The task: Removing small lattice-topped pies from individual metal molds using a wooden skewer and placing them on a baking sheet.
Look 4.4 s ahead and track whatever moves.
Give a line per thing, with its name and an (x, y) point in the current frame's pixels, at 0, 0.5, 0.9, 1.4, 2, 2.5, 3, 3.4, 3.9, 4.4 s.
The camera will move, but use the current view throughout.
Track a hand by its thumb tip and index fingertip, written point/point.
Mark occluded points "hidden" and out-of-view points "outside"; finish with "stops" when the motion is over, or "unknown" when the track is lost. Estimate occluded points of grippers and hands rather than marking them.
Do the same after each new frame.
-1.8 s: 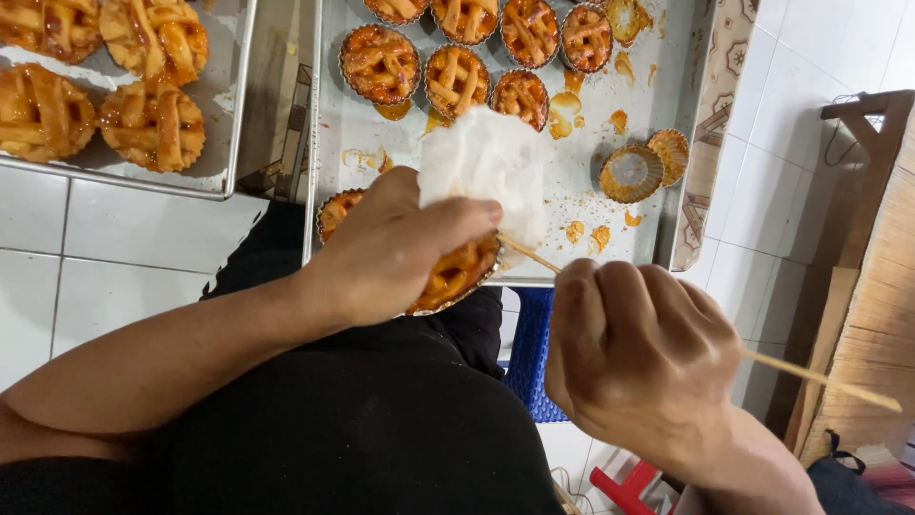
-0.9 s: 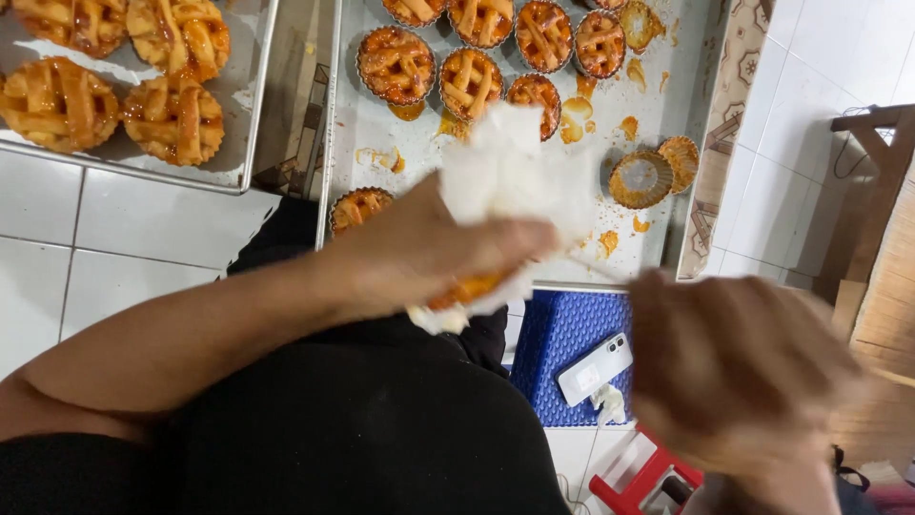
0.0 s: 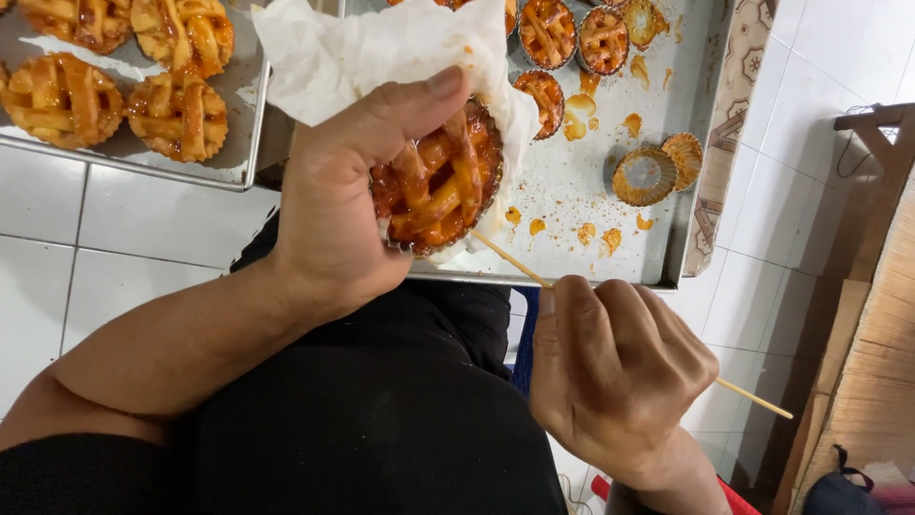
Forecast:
lattice pie in fluted metal mold: (436, 183) (436, 190) (443, 193) (447, 202) (442, 209) (427, 180) (455, 196) (461, 206) (432, 149) (473, 189)
white paper tissue: (393, 57) (392, 60) (410, 64) (409, 66) (405, 69) (366, 51) (413, 50) (414, 60) (366, 26) (417, 55)
wooden skewer: (629, 332) (628, 323) (640, 332) (638, 326) (637, 333) (611, 315) (641, 352) (622, 328) (672, 362) (639, 353)
left hand: (438, 100)/(456, 84) (452, 138)/(465, 122) (465, 127)/(482, 144) (477, 131)/(485, 150) (480, 141)/(492, 181) (432, 156)/(453, 145) (477, 126)/(492, 137) (472, 184)/(494, 154) (479, 165)/(475, 122) (481, 167)/(501, 133)
right hand: (569, 282)/(569, 302) (587, 301)/(562, 325) (572, 278)/(573, 308) (566, 274)/(568, 328) (561, 281)/(568, 323) (563, 279)/(553, 331) (558, 295)/(567, 326) (567, 299)/(563, 342) (593, 305)/(586, 362) (569, 296)/(574, 323)

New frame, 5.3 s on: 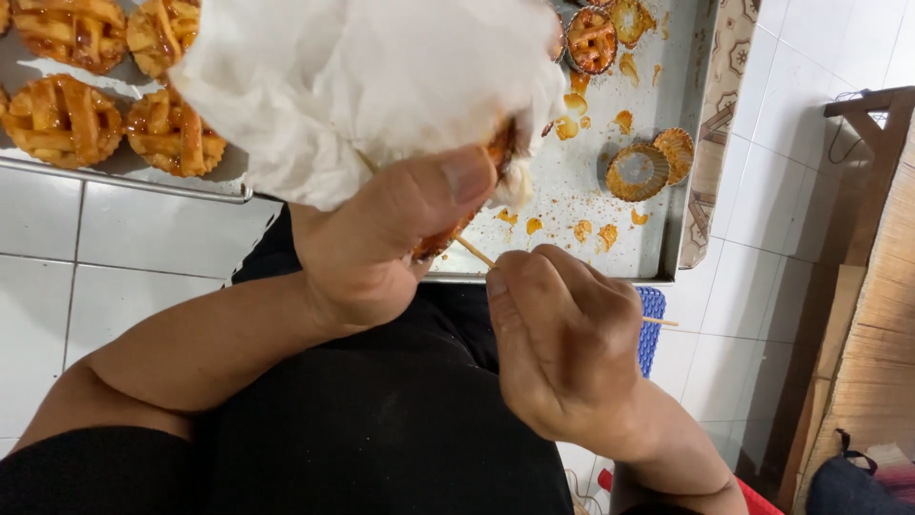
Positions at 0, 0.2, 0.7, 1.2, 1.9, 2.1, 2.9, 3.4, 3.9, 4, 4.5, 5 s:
lattice pie in fluted metal mold: (450, 229) (460, 198) (432, 161) (448, 182) (456, 193) (450, 196) (450, 202) (448, 208) (432, 210) (423, 202) (425, 220) (415, 172)
white paper tissue: (375, 89) (382, 72) (351, 45) (384, 58) (390, 63) (385, 70) (405, 56) (398, 66) (367, 75) (357, 72) (386, 83) (354, 38)
wooden skewer: (560, 296) (594, 316) (632, 314) (618, 305) (668, 344) (660, 349) (699, 389) (688, 369) (628, 319) (617, 311) (572, 298) (696, 367)
left hand: (490, 184)/(436, 219) (457, 162)/(473, 162) (434, 129)/(437, 100) (438, 145)/(464, 137) (446, 164)/(473, 148) (443, 169)/(465, 152) (444, 160)/(473, 150) (447, 172)/(477, 152) (432, 161)/(459, 198) (426, 171)/(447, 151) (425, 205)/(451, 184) (414, 108)/(429, 81)
right hand: (508, 279)/(507, 292) (536, 283)/(541, 327) (579, 270)/(575, 303) (554, 264)/(557, 306) (603, 290)/(602, 343) (597, 295)/(599, 360) (619, 318)/(622, 382) (602, 305)/(612, 363) (571, 281)/(581, 325) (569, 280)/(572, 312) (528, 274)/(533, 306) (625, 316)/(633, 345)

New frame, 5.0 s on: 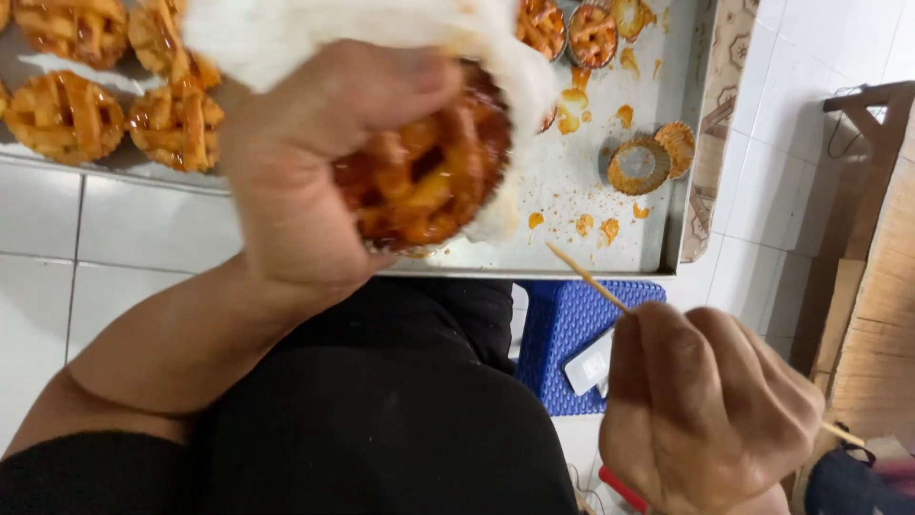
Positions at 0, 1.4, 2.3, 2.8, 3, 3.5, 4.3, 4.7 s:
lattice pie in fluted metal mold: (423, 162) (494, 235) (478, 215) (494, 249) (486, 230) (504, 260) (452, 208) (462, 229)
white paper tissue: (365, 29) (479, 92) (459, 69) (483, 101) (471, 95) (510, 119) (421, 57) (431, 73)
wooden skewer: (701, 355) (687, 359) (722, 374) (682, 343) (648, 309) (706, 370) (688, 350) (695, 358)
left hand: (422, 99)/(437, 71) (502, 154)/(531, 175) (508, 116)/(495, 135) (550, 172)/(470, 248) (528, 161)/(483, 226) (564, 189)/(554, 213) (476, 106)/(425, 215) (483, 143)/(479, 160)
right hand: (630, 306)/(638, 334) (633, 323)/(607, 360) (643, 297)/(644, 345) (612, 294)/(603, 335) (585, 272)/(581, 316) (616, 314)/(605, 351) (606, 292)/(619, 333) (618, 300)/(612, 345)

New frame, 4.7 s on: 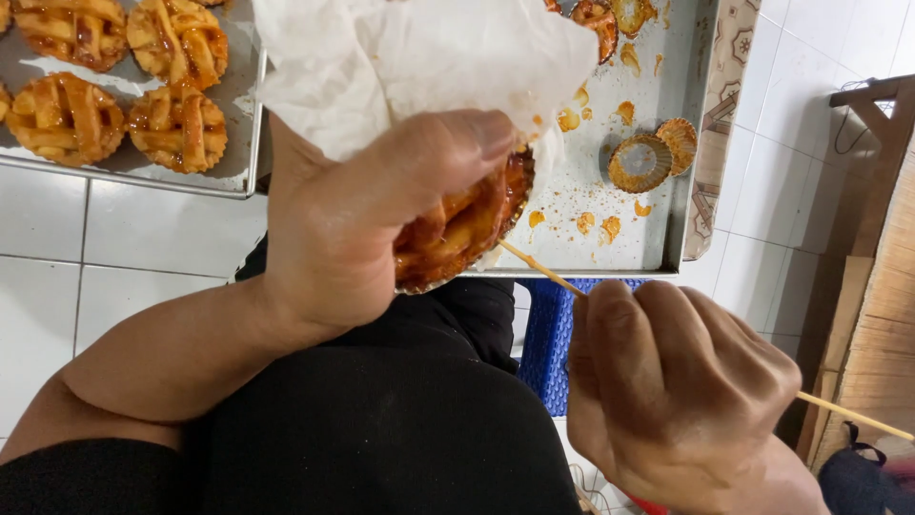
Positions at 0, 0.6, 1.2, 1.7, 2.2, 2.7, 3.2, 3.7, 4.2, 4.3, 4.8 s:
lattice pie in fluted metal mold: (460, 225) (451, 203) (475, 247) (457, 217) (463, 227) (453, 235) (467, 245) (441, 225) (464, 252) (463, 246) (476, 246)
white paper tissue: (426, 64) (415, 56) (450, 97) (433, 66) (437, 75) (441, 86) (474, 100) (440, 65) (470, 110) (468, 102) (486, 110)
wooden skewer: (701, 355) (709, 350) (685, 336) (718, 340) (714, 336) (671, 299) (690, 334) (718, 351) (705, 340) (700, 328) (707, 330)
left hand: (480, 137)/(477, 154) (455, 143)/(465, 149) (467, 187)/(506, 173) (463, 157)/(500, 140) (489, 138)/(480, 210) (499, 155)/(400, 239) (514, 177)/(517, 205) (475, 133)/(489, 153) (524, 171)/(476, 225) (523, 167)/(456, 223) (527, 160)/(469, 226)
right hand: (621, 296)/(615, 342) (626, 283)/(635, 336) (608, 288)/(593, 332) (635, 273)/(644, 318) (639, 266)/(640, 324) (612, 262)/(596, 287) (598, 285)/(590, 322) (652, 290)/(646, 322) (659, 282)/(633, 330) (643, 280)/(626, 317) (637, 284)/(617, 322)

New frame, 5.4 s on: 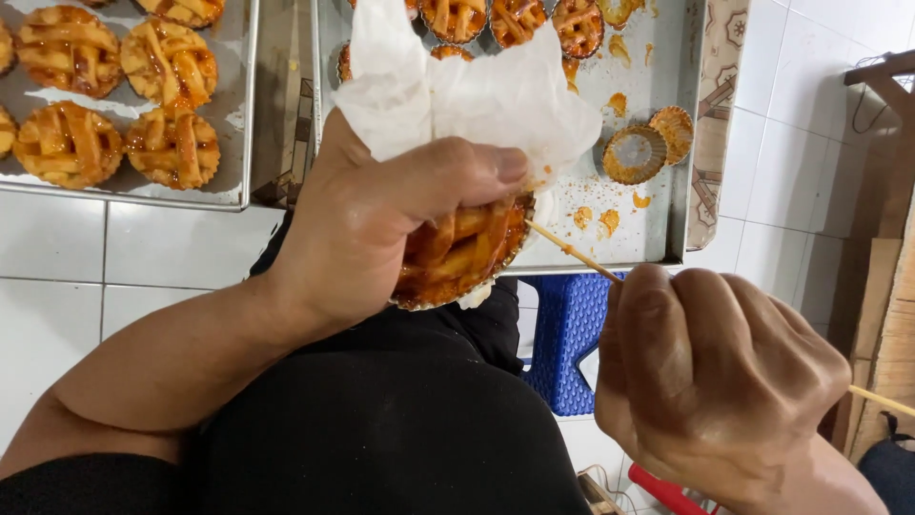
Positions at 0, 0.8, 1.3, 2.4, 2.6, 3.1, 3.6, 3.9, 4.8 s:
lattice pie in fluted metal mold: (460, 246) (479, 273) (454, 249) (463, 260) (461, 242) (487, 270) (500, 289) (489, 273) (475, 282)
white paper tissue: (465, 97) (484, 136) (444, 107) (456, 134) (444, 110) (465, 134) (507, 155) (488, 129) (470, 140)
wooden skewer: (722, 336) (689, 301) (738, 353) (676, 305) (730, 355) (719, 352) (729, 364) (747, 371) (716, 326)
left hand: (501, 175)/(524, 172) (541, 205)/(475, 273) (453, 145)/(498, 136) (506, 189)/(487, 206) (493, 154)/(500, 178) (537, 189)/(489, 247) (560, 208)/(493, 288) (542, 187)/(509, 265) (533, 203)/(476, 278)
right hand: (665, 270)/(655, 316) (609, 265)/(592, 274) (684, 287)/(672, 345) (610, 275)/(608, 318) (691, 298)/(663, 340) (669, 294)/(650, 343) (649, 290)/(642, 356) (722, 338)/(668, 375) (648, 285)/(640, 312)

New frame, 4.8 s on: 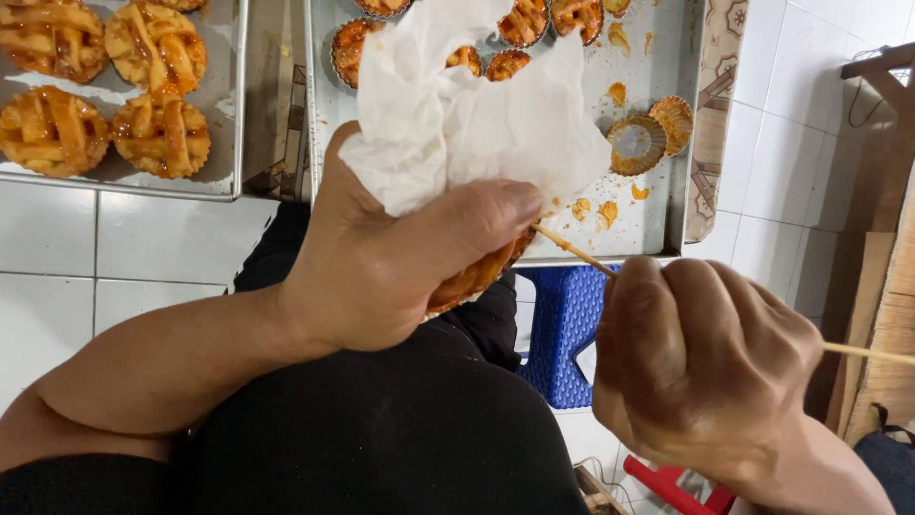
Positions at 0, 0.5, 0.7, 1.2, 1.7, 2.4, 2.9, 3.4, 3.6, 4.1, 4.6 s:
lattice pie in fluted metal mold: (476, 272) (476, 265) (476, 262) (476, 258) (507, 272) (495, 275) (452, 244) (481, 277) (469, 261) (469, 259) (484, 279)
white paper tissue: (472, 122) (470, 126) (468, 123) (470, 106) (507, 119) (525, 134) (456, 100) (488, 133) (475, 131) (487, 110) (513, 141)
wooden skewer: (722, 318) (674, 281) (672, 282) (741, 345) (745, 352) (733, 337) (733, 352) (725, 344) (718, 321) (722, 328) (725, 338)
left hand: (538, 189)/(477, 268) (537, 197)/(491, 240) (530, 184)/(464, 256) (482, 180)/(524, 163) (556, 162)/(489, 232) (556, 204)/(477, 281) (453, 168)/(494, 150) (483, 172)/(529, 142) (525, 168)/(455, 225) (463, 167)/(523, 121) (509, 194)/(553, 160)
right hand: (652, 277)/(643, 304) (626, 255)/(617, 303) (614, 254)/(613, 303) (687, 277)/(674, 322) (688, 293)/(675, 316) (624, 272)/(628, 332) (711, 290)/(667, 314) (657, 276)/(641, 333) (655, 273)/(628, 308) (685, 271)/(659, 332) (647, 264)/(632, 334)

